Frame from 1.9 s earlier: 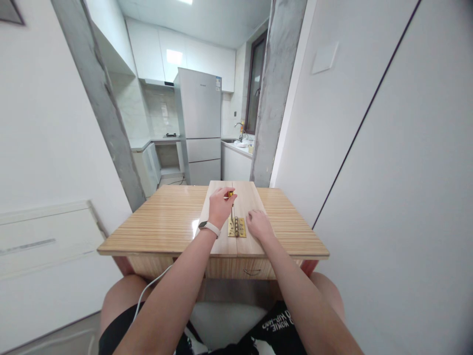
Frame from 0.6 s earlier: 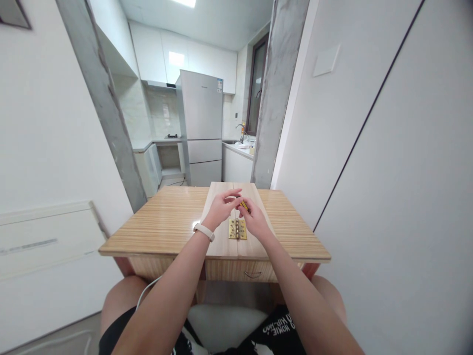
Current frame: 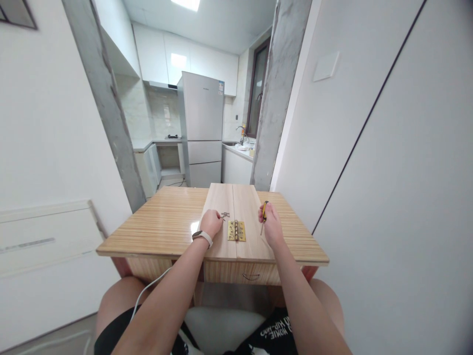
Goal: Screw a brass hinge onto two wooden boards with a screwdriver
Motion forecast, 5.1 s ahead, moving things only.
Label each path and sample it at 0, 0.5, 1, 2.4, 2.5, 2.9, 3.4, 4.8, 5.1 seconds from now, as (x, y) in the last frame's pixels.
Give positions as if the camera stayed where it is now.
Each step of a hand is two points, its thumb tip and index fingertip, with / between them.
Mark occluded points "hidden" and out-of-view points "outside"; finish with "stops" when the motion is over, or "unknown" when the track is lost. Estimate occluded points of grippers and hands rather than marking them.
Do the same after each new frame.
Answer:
yellow and black screwdriver: (264, 215) (262, 213) (249, 234) (249, 238) (249, 238) (249, 239) (262, 206) (246, 200) (246, 199)
small metal screw: hidden (235, 213) hidden hidden hidden hidden hidden hidden (241, 224)
left hand: (221, 219)/(221, 220) (232, 213)/(234, 216) (235, 218)/(237, 221) (240, 219)/(242, 223) (240, 220)/(242, 223) (242, 221)/(244, 224) (240, 223)/(243, 221) (242, 221)/(243, 215) (247, 206)/(245, 188)
right hand: (267, 203)/(261, 210) (251, 210)/(257, 218) (242, 240)/(244, 234) (241, 240)/(244, 238) (241, 240)/(244, 238) (242, 242)/(245, 240) (263, 195)/(257, 196) (242, 197)/(243, 191) (243, 195)/(243, 188)

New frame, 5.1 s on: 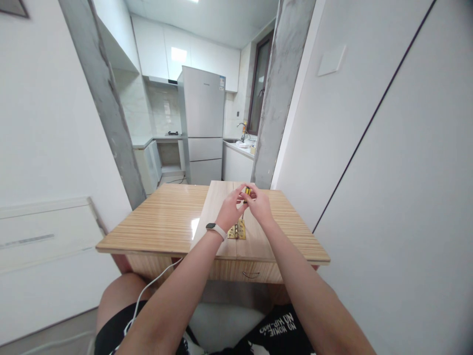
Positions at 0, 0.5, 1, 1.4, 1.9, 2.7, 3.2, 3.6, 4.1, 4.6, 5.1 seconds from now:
right hand: (243, 194)/(243, 187) (252, 209)/(252, 206) (250, 218)/(249, 220) stops

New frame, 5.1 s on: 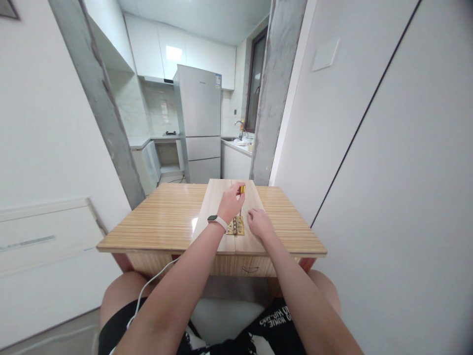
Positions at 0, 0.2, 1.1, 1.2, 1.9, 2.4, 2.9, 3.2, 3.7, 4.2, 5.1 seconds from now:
right hand: (249, 215)/(248, 217) (249, 215)/(248, 217) (249, 215)/(248, 218) (249, 215)/(248, 217) (249, 215)/(248, 217) (249, 215)/(248, 217) (246, 214)/(247, 217) (239, 219)/(243, 218) (234, 225)/(241, 219) stops

